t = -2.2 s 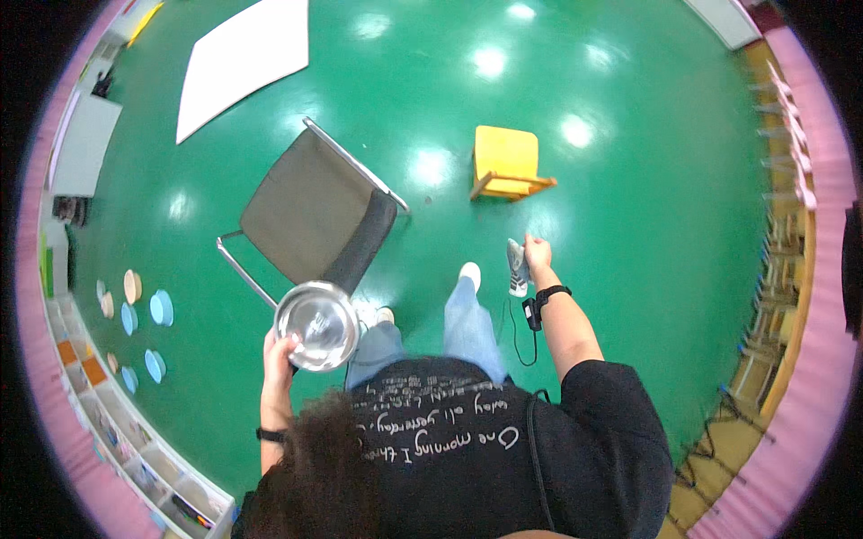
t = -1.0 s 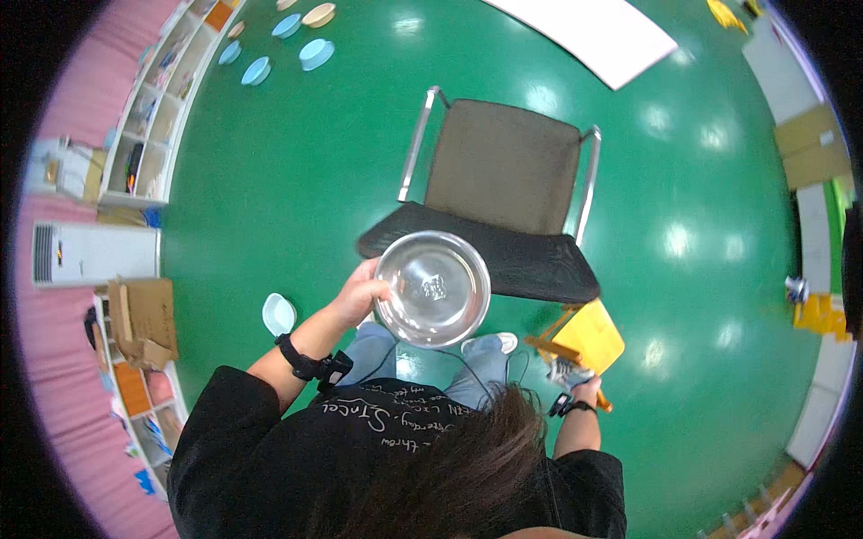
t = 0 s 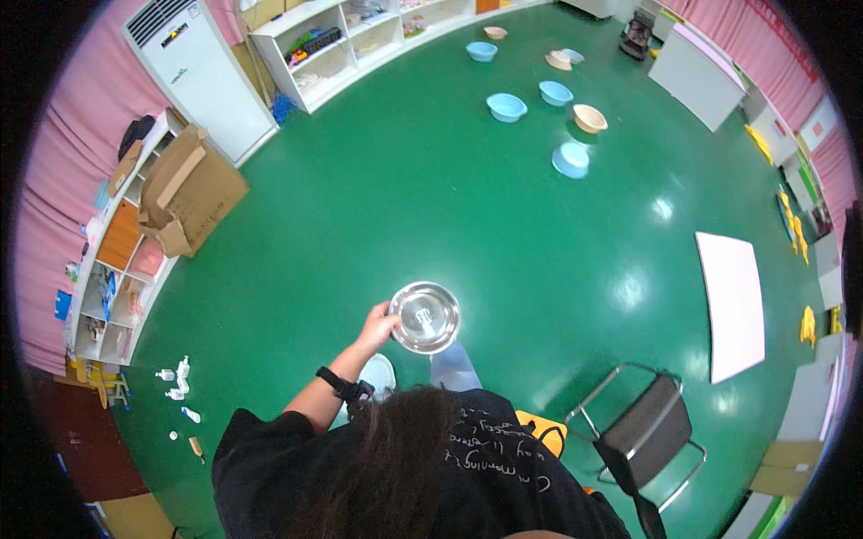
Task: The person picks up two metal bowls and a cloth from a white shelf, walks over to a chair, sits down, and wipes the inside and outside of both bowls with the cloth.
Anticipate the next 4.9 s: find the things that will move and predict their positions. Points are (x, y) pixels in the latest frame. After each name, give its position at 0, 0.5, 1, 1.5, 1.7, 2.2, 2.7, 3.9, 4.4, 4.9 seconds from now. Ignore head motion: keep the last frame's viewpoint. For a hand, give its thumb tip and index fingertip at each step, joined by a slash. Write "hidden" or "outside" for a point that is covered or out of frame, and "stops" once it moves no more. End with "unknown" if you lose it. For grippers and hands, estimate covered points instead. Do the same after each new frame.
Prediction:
small yellow wooden chair: (542, 431) (543, 337) (506, 328) (477, 341) (467, 342) (440, 336) (560, 363) stops
black mesh chair with chrome arms: (645, 437) (645, 437) (645, 437) (645, 437) (645, 437) (645, 437) (645, 437) (704, 454) (707, 445) (710, 404)
blue and grey patterned cloth: (551, 468) (536, 389) (468, 350) (432, 339) (422, 332) (385, 311) (383, 303) (702, 399) (705, 402) (678, 401)
steel bowl: (423, 318) (379, 209) (389, 190) (414, 175) (432, 168) (457, 142) (559, 217) (693, 317) (685, 314) (647, 268)
left hand: (398, 319)/(403, 311) (362, 206)/(369, 202) (373, 179)/(380, 180) (402, 160)/(408, 163) (423, 148)/(430, 152) (451, 124)/(459, 130) (560, 190)/(564, 198) (698, 302)/(693, 301) (686, 299)/(684, 299) (649, 251)/(647, 253)
right hand: (578, 466)/(569, 468) (561, 361)/(556, 365) (500, 345)/(498, 350) (459, 350)/(455, 352) (445, 345)/(442, 346) (402, 335)/(400, 329) (391, 335)/(387, 325) (707, 423)/(705, 414) (708, 427)/(710, 417) (697, 418)/(693, 411)

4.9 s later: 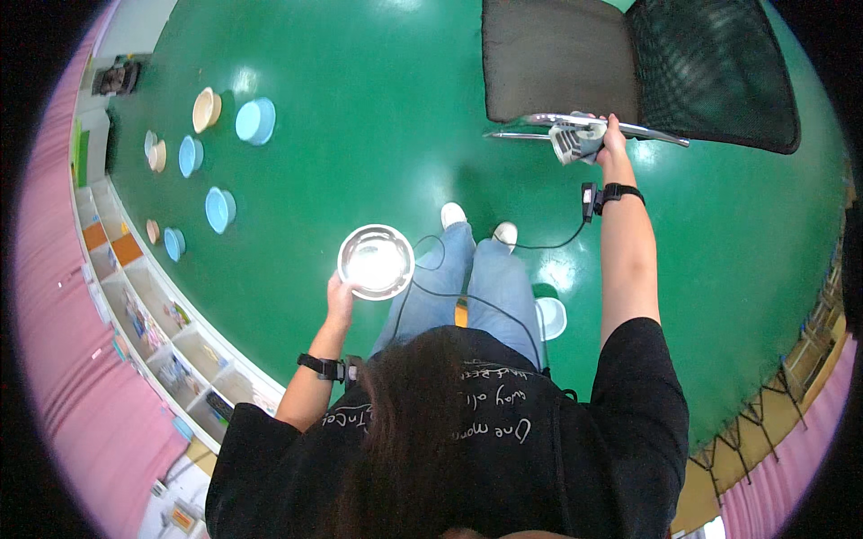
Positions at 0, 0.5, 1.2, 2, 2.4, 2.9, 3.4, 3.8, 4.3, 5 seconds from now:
black mesh chair with chrome arms: (600, 67) (525, 81) (505, 88) (404, 132) (402, 171) (409, 187) (341, 158) stops
blue and grey patterned cloth: (576, 140) (578, 166) (573, 158) (523, 102) (504, 77) (502, 73) (569, 72) (507, 85) (425, 141) (396, 129)
steel bowl: (376, 263) (369, 252) (370, 273) (382, 189) (384, 183) (387, 171) (338, 163) stops
left hand: (356, 280)/(357, 263) (360, 281)/(357, 270) (365, 298)/(364, 290) (366, 213)/(366, 203) (373, 202)/(374, 192) (372, 188)/(364, 180) (364, 190)/(363, 177) (458, 297)/(465, 296) (393, 191)/(393, 186) (355, 157)/(352, 155)
right hand: (613, 114)/(600, 115) (586, 125)/(580, 135) (566, 136)/(577, 133) (512, 74)/(516, 69) (495, 57)/(489, 35) (489, 34)/(491, 28) (553, 12)/(566, 5) (495, 22)/(497, 10) (382, 103)/(386, 96) (400, 123)/(385, 100)

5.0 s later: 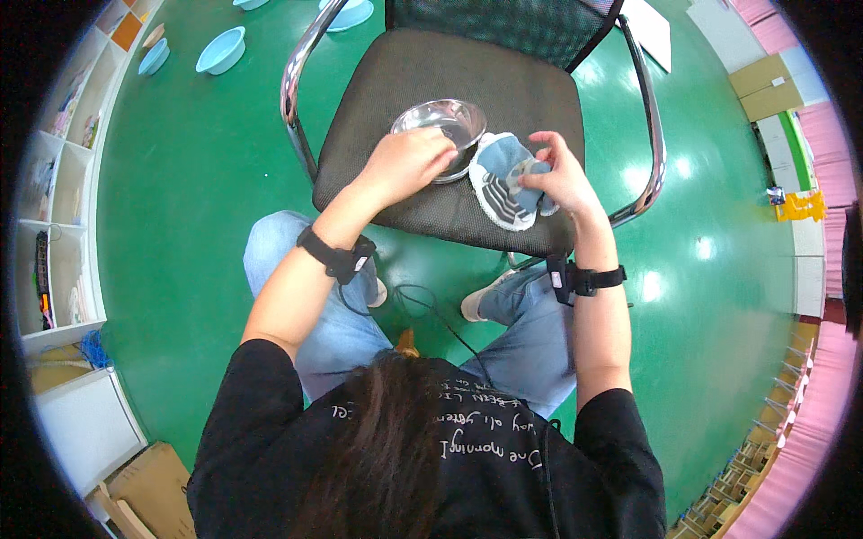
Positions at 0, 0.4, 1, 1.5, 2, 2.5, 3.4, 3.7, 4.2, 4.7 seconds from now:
blue and grey patterned cloth: (510, 181) (523, 151) (479, 96) (502, 131) (509, 155) (529, 167) (552, 137) (520, 115) (518, 127) (511, 133)
steel bowl: (442, 135) (432, 101) (450, 131) (483, 132) (492, 122) (516, 103) (490, 128) (489, 133) (496, 149) (490, 134)
left hand: (451, 158)/(445, 152) (401, 85)/(411, 87) (444, 100)/(460, 103) (476, 125)/(484, 124) (477, 124)/(483, 122) (473, 144)/(493, 137) (459, 108)/(464, 90) (469, 110)/(469, 87) (501, 137)/(491, 102) (493, 123)/(484, 86)
right hand: (526, 179)/(535, 142) (544, 142)/(553, 120) (459, 168)/(448, 130) (517, 115)/(510, 94) (529, 117)/(513, 111) (562, 113)/(526, 107) (553, 119)/(562, 110) (516, 132)/(524, 112) (506, 147)/(508, 122) (499, 158)/(492, 133)

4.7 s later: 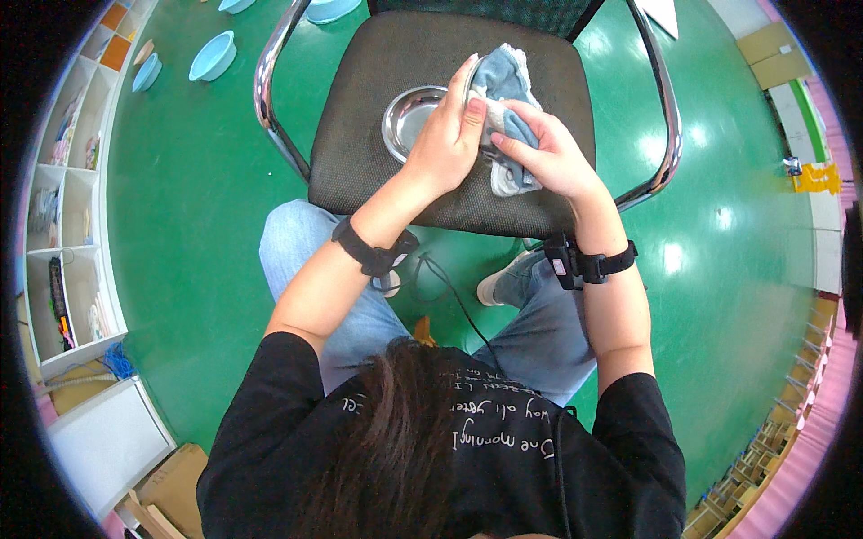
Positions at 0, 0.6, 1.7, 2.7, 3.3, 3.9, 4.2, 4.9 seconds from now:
blue and grey patterned cloth: (506, 110) (505, 113) (486, 115) (580, 94) (582, 102) (566, 100) (567, 99) (473, 69)
steel bowl: (481, 113) (498, 116) (489, 108) (535, 140) (542, 137) stops
steel bowl: (417, 124) (417, 124) (417, 124) (417, 124) (417, 124) (433, 121) (438, 112) (451, 115)
left hand: (484, 102)/(472, 61) (463, 83)/(468, 72) (454, 78)/(458, 65) (500, 129)/(491, 106) (477, 135)/(476, 120) (455, 161)/(451, 151) (452, 132)/(450, 124) (452, 96)/(465, 89)
right hand: (494, 139)/(486, 112) (524, 156)/(510, 133) (505, 156)/(488, 137) (612, 90)/(616, 84) (626, 98)/(626, 90) (617, 100)/(616, 82) (617, 101)/(615, 82) (475, 149)/(457, 101)

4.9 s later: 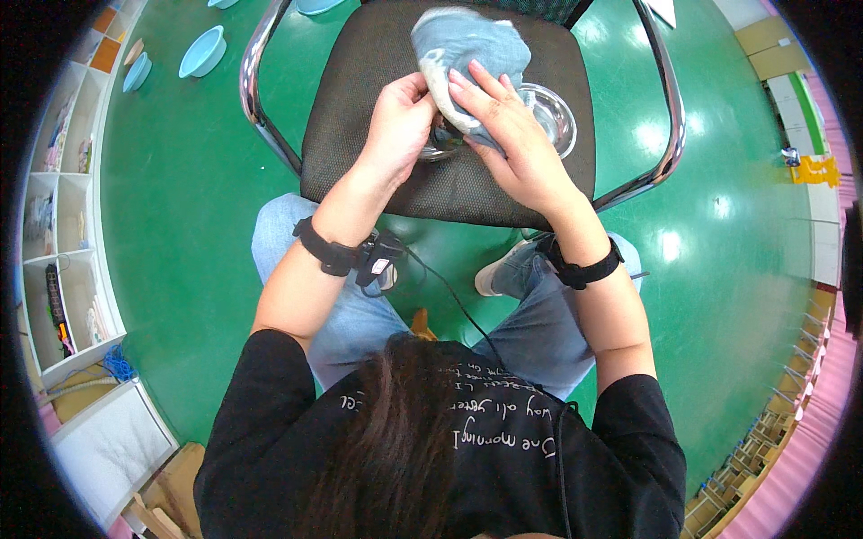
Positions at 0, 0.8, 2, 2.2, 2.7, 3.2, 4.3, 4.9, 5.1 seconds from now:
blue and grey patterned cloth: (469, 57) (504, 137) (563, 132) (561, 131) (581, 89) (509, 75) (473, 115) (499, 83) (505, 101)
steel bowl: (448, 105) (521, 79) (521, 73) (524, 79) (516, 99) (496, 119) (472, 116) (493, 133) (489, 137)
left hand: (448, 85)/(461, 78) (487, 103)/(493, 84) (474, 117)/(480, 58) (463, 107)/(453, 41) (444, 84)/(460, 63) (463, 86)/(467, 69) (436, 73)/(456, 75) (460, 82)/(472, 84) (471, 93)/(473, 81)
right hand: (472, 140)/(453, 90) (540, 82)/(506, 68) (559, 86)/(551, 72) (549, 91)/(548, 75) (578, 77)/(581, 73) (496, 126)/(494, 94) (496, 161)/(482, 136) (513, 127)/(502, 91) (504, 135)/(493, 100)

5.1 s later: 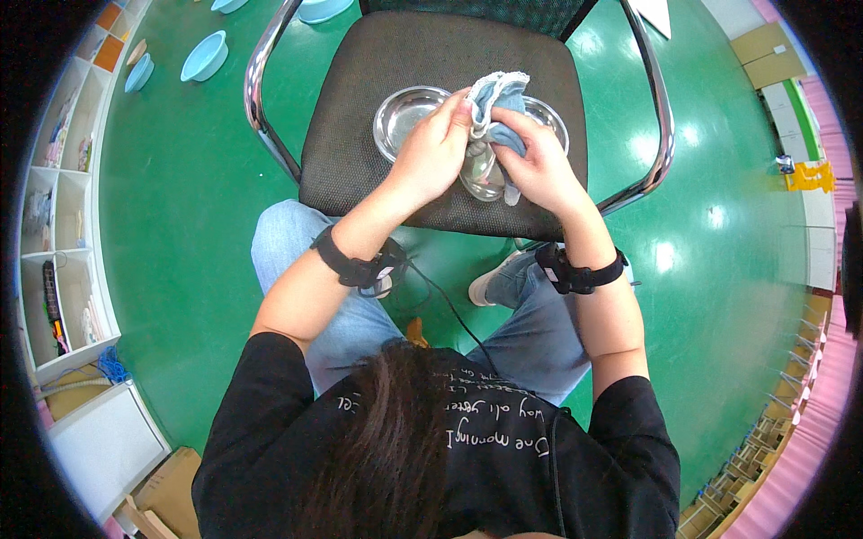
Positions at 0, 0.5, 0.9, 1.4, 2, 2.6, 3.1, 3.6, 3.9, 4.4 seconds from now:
blue and grey patterned cloth: (499, 113) (484, 144) (501, 135) (589, 101) (603, 111) (594, 113) (587, 114) (579, 115) (562, 95) (502, 117)
steel bowl: (483, 148) (488, 132) (506, 132) (569, 142) stops
steel bowl: (409, 121) (409, 121) (409, 121) (409, 121) (409, 121) (409, 121) (406, 123) (404, 108) (448, 105) (481, 131)
left hand: (466, 105)/(469, 94) (456, 94)/(471, 83) (461, 93)/(472, 85) (494, 104)/(492, 96) (486, 106)/(479, 89) (394, 105)/(392, 89) (384, 101)/(372, 91) (373, 79)/(363, 77) (408, 93)/(409, 83) (463, 112)/(470, 98)
right hand: (498, 146)/(487, 112) (484, 156)/(473, 135) (512, 151)/(503, 131) (607, 100)/(607, 91) (627, 101)/(626, 94) (618, 100)/(617, 91) (612, 101)/(611, 93) (603, 101)/(603, 94) (569, 100)/(577, 86) (487, 140)/(484, 115)

